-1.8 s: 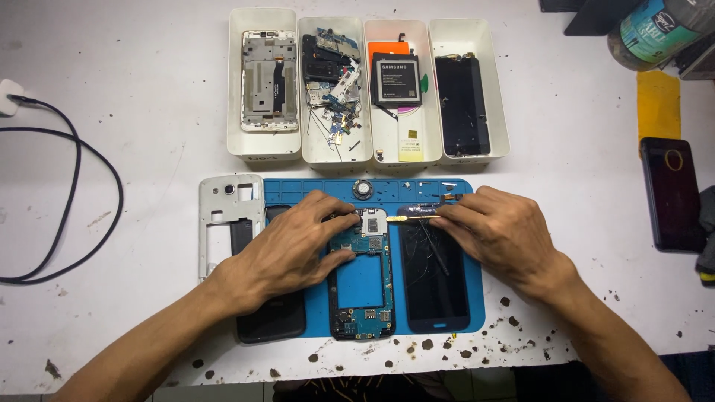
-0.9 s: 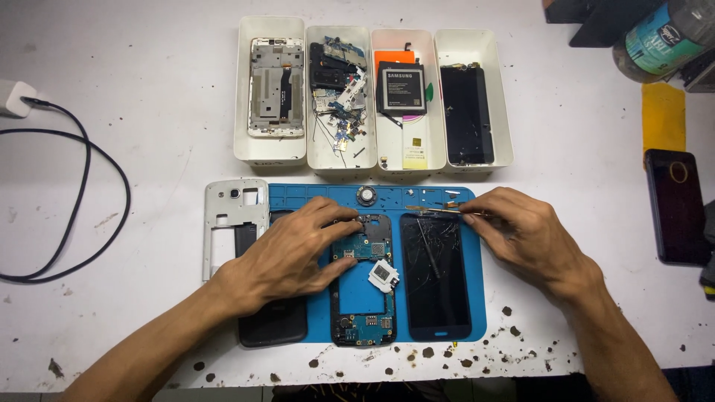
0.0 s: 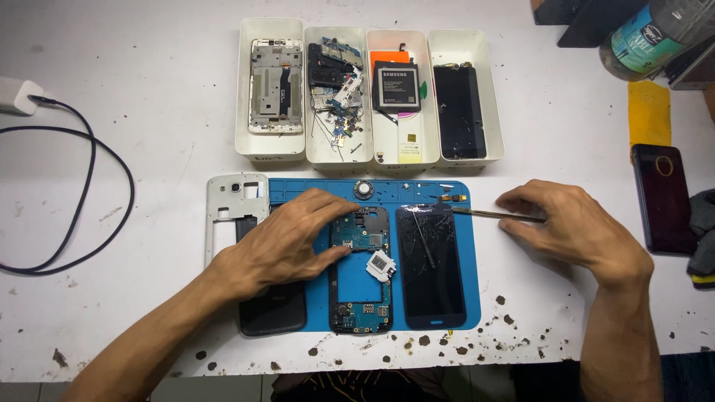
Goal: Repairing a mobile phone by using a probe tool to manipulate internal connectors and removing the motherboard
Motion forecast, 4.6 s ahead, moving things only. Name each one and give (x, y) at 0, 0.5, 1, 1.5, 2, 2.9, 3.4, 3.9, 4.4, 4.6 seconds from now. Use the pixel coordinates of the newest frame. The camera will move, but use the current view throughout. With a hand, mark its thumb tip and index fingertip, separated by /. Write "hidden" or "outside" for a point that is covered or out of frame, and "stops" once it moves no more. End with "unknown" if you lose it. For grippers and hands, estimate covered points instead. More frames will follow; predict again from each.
small white speaker module: (381, 266) (383, 267) (402, 253) (418, 253) hidden hidden hidden hidden hidden hidden
left hand: (348, 253)/(358, 206) (293, 207)/(294, 193) (341, 256)/(342, 211) (341, 251)/(350, 210) (341, 250)/(349, 208) (339, 252)/(346, 202) (339, 250)/(346, 199) (336, 220)/(349, 203) (334, 233)/(349, 220) (343, 237)/(350, 224)
right hand: (503, 227)/(500, 206) (375, 286)/(386, 254) (397, 282)/(407, 245) (414, 267)/(422, 243) (380, 255)/(380, 236) stops

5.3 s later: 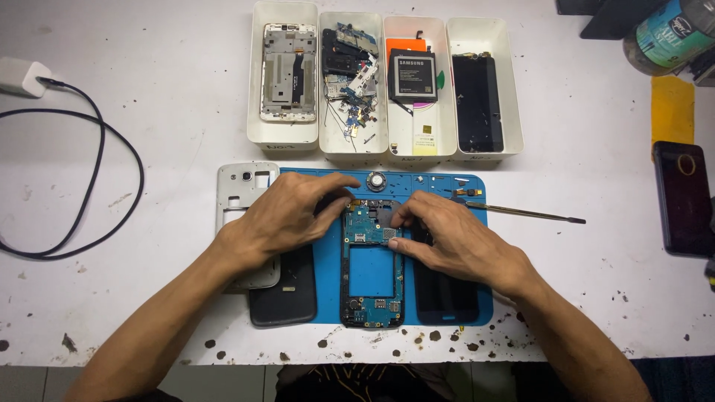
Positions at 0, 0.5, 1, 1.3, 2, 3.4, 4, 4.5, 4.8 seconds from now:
blue phone motherboard: (371, 230) (371, 230) (372, 231) (371, 231) (371, 233) (371, 231) (380, 226) (427, 207) (443, 189)
left hand: (344, 199)/(360, 182) (348, 199)/(360, 183) (349, 195)/(362, 174) (349, 199)/(360, 178) (351, 204)/(363, 181) (345, 214)/(361, 186) (329, 195)/(355, 184) (323, 176)/(341, 167) (312, 169)/(330, 158)
right hand: (394, 242)/(396, 225) (394, 240)/(396, 225) (396, 242)/(396, 224) (394, 237)/(392, 225) (366, 205)/(365, 206) (386, 246)/(395, 226) (397, 239)/(402, 225) (435, 227)/(426, 214) (468, 214)/(436, 214)

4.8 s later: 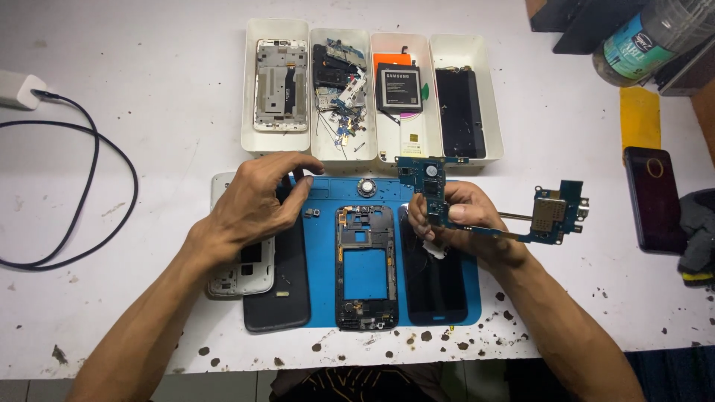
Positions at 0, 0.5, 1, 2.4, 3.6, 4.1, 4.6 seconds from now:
blue phone motherboard: (430, 192) (403, 239) (374, 268) stops
tiny camera module: (312, 212) (312, 212) (315, 208) (357, 219) stops
left hand: (305, 175)/(323, 165) (297, 220)/(310, 204) (312, 212)/(317, 207) (351, 222)/(359, 210) (331, 204)/(340, 210) (334, 215)/(347, 223) (333, 213)/(353, 225)
right hand: (454, 214)/(424, 216) (413, 253)/(412, 236) (395, 280)/(398, 260) (368, 222)/(368, 215) (369, 220)/(361, 212) (368, 219)/(361, 213) (376, 221)/(367, 219)

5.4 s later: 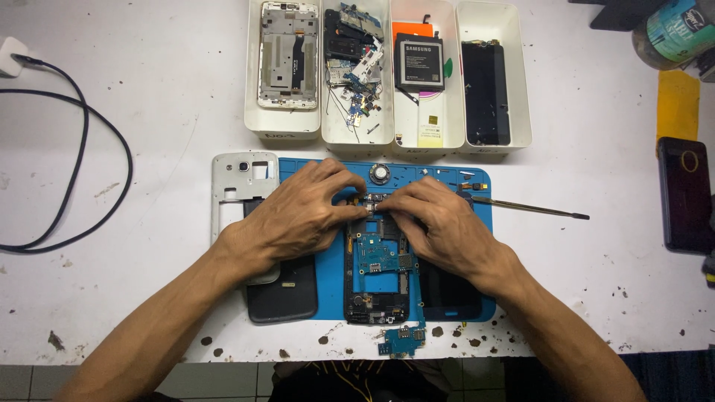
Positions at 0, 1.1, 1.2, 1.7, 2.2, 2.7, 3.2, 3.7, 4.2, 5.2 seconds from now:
blue phone motherboard: (385, 259) (386, 258) (386, 259) (386, 259) (387, 256) (387, 256) (384, 260) (380, 238) (382, 220) (383, 223)
left hand: (343, 202)/(361, 216) (338, 195)/(359, 199) (339, 194)/(360, 200) (340, 202)/(364, 203) (337, 199)/(360, 199) (336, 200)/(359, 200) (334, 201)/(358, 199) (333, 199)/(358, 199) (334, 197)/(359, 196) (343, 192)/(357, 193)
right hand: (393, 211)/(379, 207) (404, 274)/(406, 248) (405, 270)/(407, 249) (408, 269)/(407, 251) (409, 270)/(409, 250) (412, 272)/(410, 249) (410, 275)/(408, 258) (406, 245)/(402, 240) (411, 226)/(404, 218) (411, 227)/(404, 222)

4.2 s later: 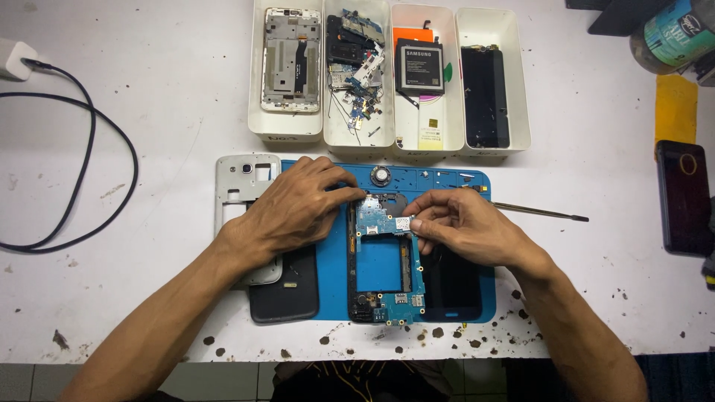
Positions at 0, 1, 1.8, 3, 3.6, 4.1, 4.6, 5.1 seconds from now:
blue phone motherboard: (383, 221) (384, 224) (377, 224) (396, 221) (418, 191) (422, 189) (426, 185) (428, 184)
left hand: (336, 199)/(360, 197) (344, 193)/(358, 194) (353, 205)/(365, 194) (352, 195)/(364, 197) (343, 202)/(362, 207) (352, 197)/(359, 200) (359, 201)/(367, 194) (358, 200)/(361, 196)
right hand: (412, 227)/(405, 219) (412, 228)/(405, 223) (399, 238)/(396, 217) (417, 230)/(412, 216) (436, 213)/(422, 204) (438, 212)/(429, 199) (440, 209)/(431, 196) (442, 208)/(434, 195)

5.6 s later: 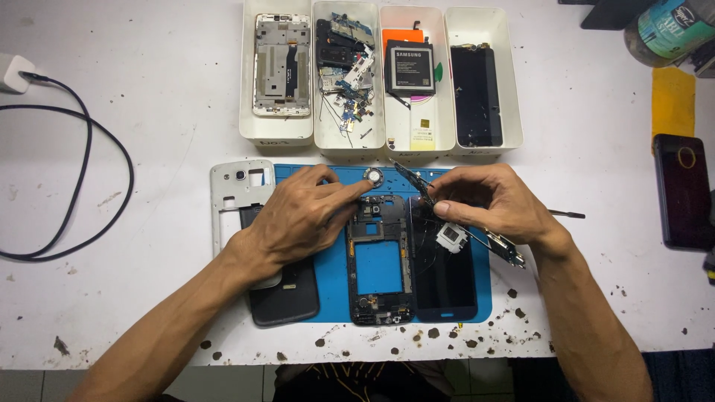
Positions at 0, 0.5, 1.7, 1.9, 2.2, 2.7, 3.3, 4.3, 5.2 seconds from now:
blue phone motherboard: (419, 185) (418, 191) (413, 197) (411, 197) (402, 209) (389, 228) (381, 239) (374, 225) (374, 225)
left hand: (351, 202)/(369, 184) (358, 204)/(380, 185) (347, 213)/(358, 205) (348, 214)/(357, 206) (346, 212)/(353, 204) stops
right hand: (435, 209)/(427, 196) (433, 209)/(424, 196) (425, 212)/(417, 197) (425, 214)/(416, 197) (421, 221)/(413, 203) (407, 238)/(403, 225) (396, 249)/(396, 235) (389, 237)/(391, 224) (390, 238)/(391, 221)

